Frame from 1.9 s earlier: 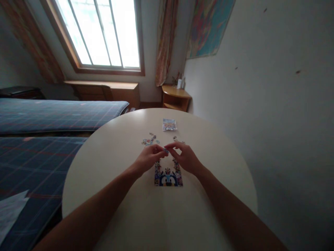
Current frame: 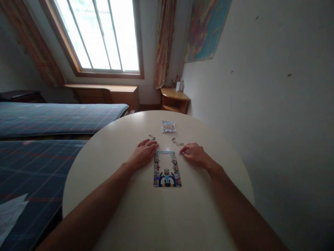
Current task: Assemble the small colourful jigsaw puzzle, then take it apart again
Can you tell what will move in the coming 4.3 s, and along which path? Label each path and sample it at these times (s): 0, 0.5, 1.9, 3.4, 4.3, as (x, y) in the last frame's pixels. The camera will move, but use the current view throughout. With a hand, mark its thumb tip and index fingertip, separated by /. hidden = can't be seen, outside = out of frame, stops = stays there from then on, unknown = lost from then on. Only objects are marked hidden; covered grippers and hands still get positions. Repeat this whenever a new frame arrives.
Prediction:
left hand: (155, 149)/(159, 147) (151, 146)/(153, 146) (154, 154)/(157, 148) (156, 163)/(161, 145) (157, 175)/(162, 153)
right hand: (185, 154)/(180, 154) (188, 149)/(185, 147) (176, 151)/(176, 150) (177, 146)/(174, 143) (175, 148)/(174, 148)

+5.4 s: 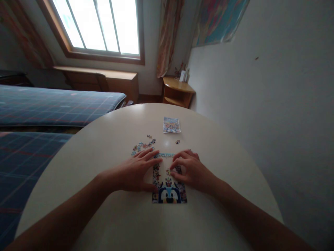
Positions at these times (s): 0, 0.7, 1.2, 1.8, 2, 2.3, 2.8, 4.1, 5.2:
yellow and dark patterned jigsaw piece: (169, 172) (169, 172) (168, 171) (163, 169) (164, 169) (164, 169) (164, 167) (162, 168) (172, 166)
right hand: (172, 174)/(171, 171) (171, 175)/(170, 171) (169, 174)/(168, 169) (165, 173)/(163, 168) (166, 172)/(164, 167) (165, 173)/(163, 168) (166, 173)/(165, 166) (164, 173)/(162, 169) (172, 163)/(170, 163)

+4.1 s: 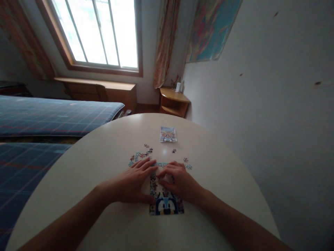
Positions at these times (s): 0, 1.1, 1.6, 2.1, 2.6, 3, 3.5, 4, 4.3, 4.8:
yellow and dark patterned jigsaw piece: (159, 178) (169, 175) (169, 175) (171, 176) (171, 175) (172, 174) (171, 175) stops
left hand: (152, 204)/(159, 169) (153, 201)/(158, 168) (162, 197)/(168, 174) (164, 204)/(174, 178) (165, 207)/(174, 180) (166, 211)/(174, 182) (166, 206)/(174, 181) (160, 183)/(166, 178) (162, 188)/(172, 183) (161, 185)/(171, 184)
right hand: (161, 183)/(159, 179) (169, 173)/(166, 173) (172, 180)/(170, 173) (174, 178)/(171, 174) (173, 177)/(171, 174) (175, 175)/(173, 173) (184, 165)/(182, 163) (184, 164)/(183, 163) (183, 166)/(181, 163) (183, 168)/(181, 164)

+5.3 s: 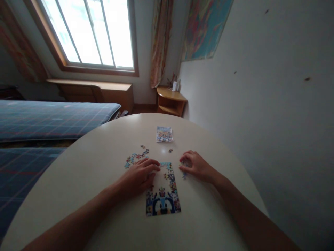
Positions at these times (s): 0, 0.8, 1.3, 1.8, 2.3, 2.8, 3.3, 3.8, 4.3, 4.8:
yellowish jigsaw piece: (180, 164) (163, 170) (156, 172) (155, 175) stops
left hand: (153, 173)/(160, 173) (148, 183)/(154, 167) (150, 185)/(155, 169) (150, 185)/(155, 169) (150, 185)/(155, 169) (138, 163)/(141, 157) (132, 160)/(133, 155) (139, 157)/(138, 156) (137, 156)/(136, 156) (137, 156)/(138, 151)
right hand: (180, 167)/(181, 163) (165, 169)/(163, 168) (157, 174)/(155, 173) (158, 177)/(154, 175) (158, 180)/(154, 180) (174, 164)/(172, 160) (185, 172)/(182, 161) stops

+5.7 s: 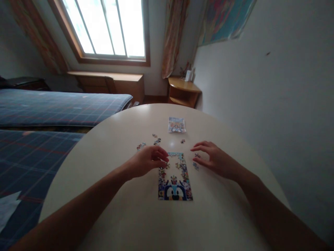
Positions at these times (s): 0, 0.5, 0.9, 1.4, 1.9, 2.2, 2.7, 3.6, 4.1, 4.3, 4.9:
pink multicoloured jigsaw piece: (166, 160) (170, 165) (169, 168) (167, 168) (167, 169) (168, 171) (169, 173) stops
left hand: (166, 164)/(166, 158) (171, 166)/(169, 160) (169, 170)/(169, 161) (162, 171)/(164, 163) (161, 176)/(162, 165) (162, 177)/(163, 165) (163, 177)/(163, 165) (144, 152)/(143, 148) (140, 151)/(140, 147) (138, 150)/(139, 146) (134, 152)/(134, 151)
right hand: (193, 160)/(190, 153) (171, 173)/(168, 164) (171, 174)/(170, 170) (173, 172)/(166, 170) (170, 170)/(166, 169) (170, 172)/(166, 171) (170, 172)/(168, 171) (190, 152)/(188, 152) (199, 164)/(196, 159) (200, 156)/(197, 156) (201, 156)/(197, 154)

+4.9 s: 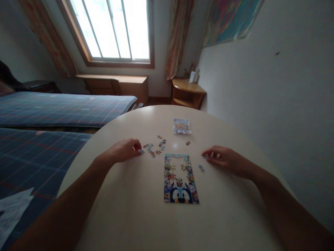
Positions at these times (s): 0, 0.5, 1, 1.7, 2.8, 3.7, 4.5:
small multicoloured jigsaw piece: hidden hidden (147, 147) (171, 165) (175, 171) stops
left hand: (140, 153)/(139, 152) (141, 153)/(141, 151) (146, 147)/(144, 147) (169, 166)/(170, 166) (165, 160)/(165, 157) (168, 172)/(170, 161) (169, 170)/(170, 162)
right hand: (207, 158)/(203, 157) (207, 158)/(203, 156) (207, 158)/(203, 156) (185, 167)/(183, 164) (176, 174)/(175, 170) (179, 172)/(177, 172) (179, 174)/(178, 175)

